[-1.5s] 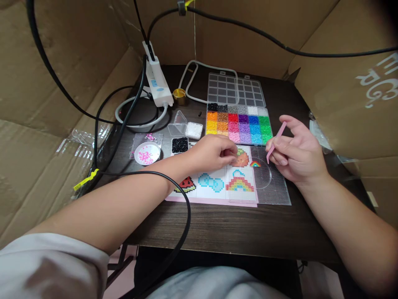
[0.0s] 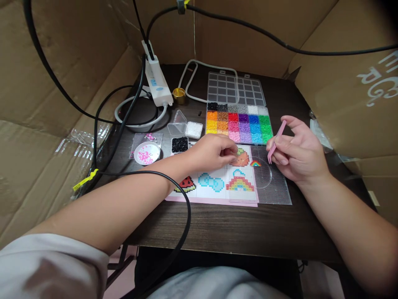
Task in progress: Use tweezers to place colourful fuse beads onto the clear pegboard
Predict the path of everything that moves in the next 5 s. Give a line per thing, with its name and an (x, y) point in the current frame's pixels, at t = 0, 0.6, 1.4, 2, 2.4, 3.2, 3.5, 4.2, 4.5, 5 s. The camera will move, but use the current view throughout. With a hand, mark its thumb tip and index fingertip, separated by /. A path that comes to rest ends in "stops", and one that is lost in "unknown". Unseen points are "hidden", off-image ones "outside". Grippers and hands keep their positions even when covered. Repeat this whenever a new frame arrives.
pink plastic tweezers: (277, 140) (278, 139) (279, 138) (280, 138) (279, 139) (300, 129) (298, 124) (290, 147) (286, 146) (294, 141)
right hand: (274, 139)/(283, 119) (276, 138)/(280, 120) (278, 136)/(289, 119) (278, 137)/(287, 119) (278, 137)/(286, 119) (299, 123)/(305, 129) (304, 121)/(305, 123) (293, 140)/(297, 136) (289, 141)/(294, 142) (278, 143)/(281, 141)

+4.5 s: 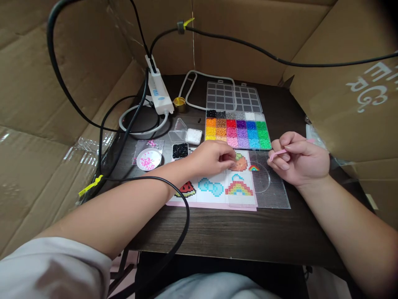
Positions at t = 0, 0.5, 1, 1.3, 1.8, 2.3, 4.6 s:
pink plastic tweezers: (282, 151) (288, 147) (220, 195) (219, 195) hidden hidden (271, 210)
right hand: (284, 147)/(289, 148) (274, 149)/(276, 147) (228, 203)/(209, 192) (227, 201)/(211, 193) (226, 195)/(217, 194) (227, 200)/(218, 198) (258, 251)/(240, 235)

